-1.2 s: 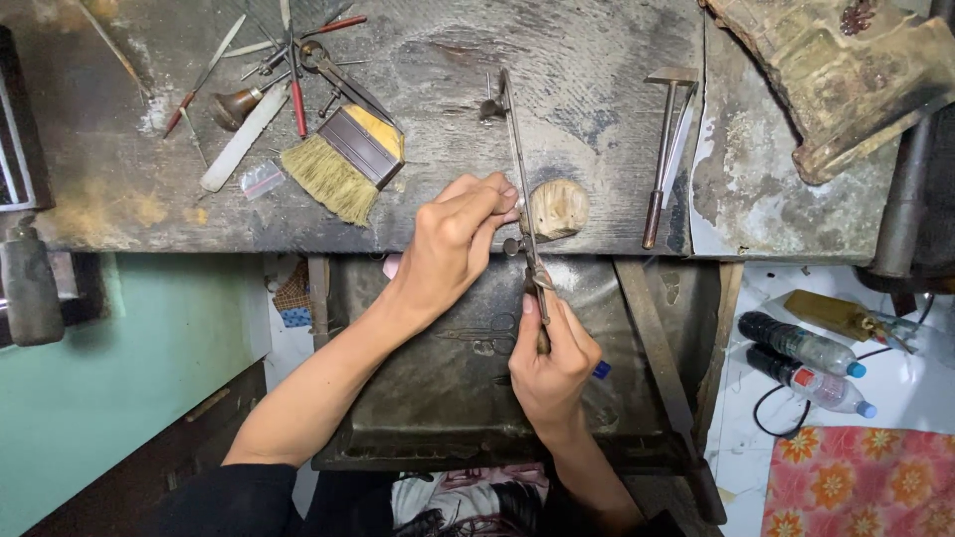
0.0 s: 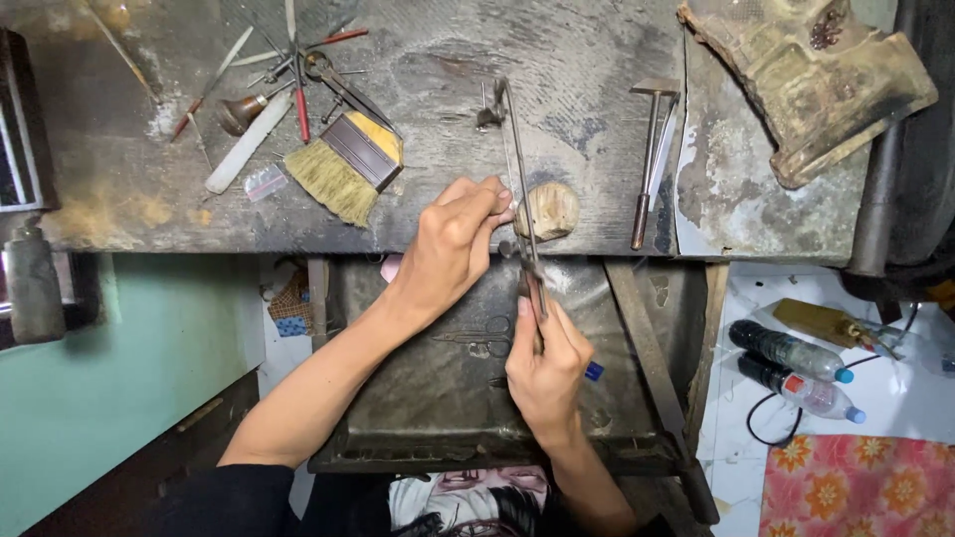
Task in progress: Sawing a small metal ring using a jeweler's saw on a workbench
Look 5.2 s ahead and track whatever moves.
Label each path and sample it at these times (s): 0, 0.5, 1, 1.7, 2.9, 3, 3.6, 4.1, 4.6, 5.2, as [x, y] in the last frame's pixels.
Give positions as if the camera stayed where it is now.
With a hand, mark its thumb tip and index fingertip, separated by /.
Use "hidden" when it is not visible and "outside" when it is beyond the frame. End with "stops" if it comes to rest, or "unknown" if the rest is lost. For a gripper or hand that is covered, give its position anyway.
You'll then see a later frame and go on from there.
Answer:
jeweler's saw: [525, 209] [530, 227] [521, 215] [530, 243] [542, 245] [535, 234] [520, 215] [519, 222] [526, 252] [593, 271]
right hand: [527, 302]/[520, 286] [530, 322]/[534, 305] [523, 308]/[531, 286] [521, 333]/[523, 314] [534, 332]/[528, 327] [527, 321]/[524, 313] [521, 303]/[522, 290] [524, 301]/[520, 286] [517, 316]/[515, 305] [554, 342]/[565, 317]

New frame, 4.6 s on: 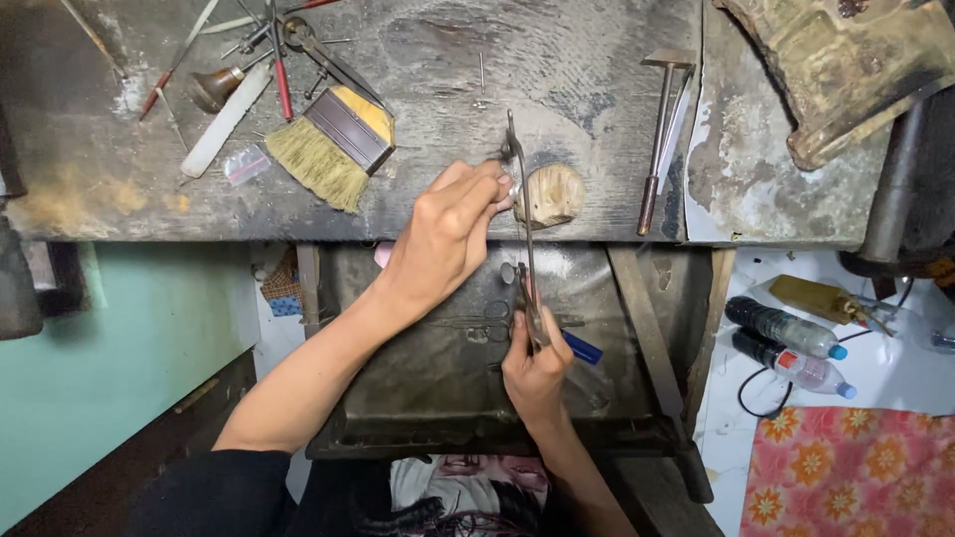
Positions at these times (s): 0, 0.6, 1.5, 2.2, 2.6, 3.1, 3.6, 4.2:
jeweler's saw: [528, 242] [600, 263] [695, 260] [616, 245] [593, 243] [582, 243] [557, 275] [534, 272]
small silver ring: [513, 189] [508, 202] [488, 199] stops
white wax candle stick: [225, 121] [225, 121] [225, 121] [225, 121] [225, 121] [225, 125] [481, 284] [415, 218]
left hand: [506, 197]/[505, 207] [505, 215]/[508, 205] [529, 321]/[559, 304] [519, 324]/[537, 293] [483, 279]/[483, 251] [217, 163]/[192, 141] [460, 316]/[470, 290] [400, 251]/[414, 230]
right hand: [518, 308]/[517, 297] [557, 337]/[569, 311] [635, 305]/[666, 282] [597, 303]/[613, 284] [587, 302]/[605, 290] [581, 312]/[604, 290] [555, 326]/[563, 301] [544, 325]/[548, 306]

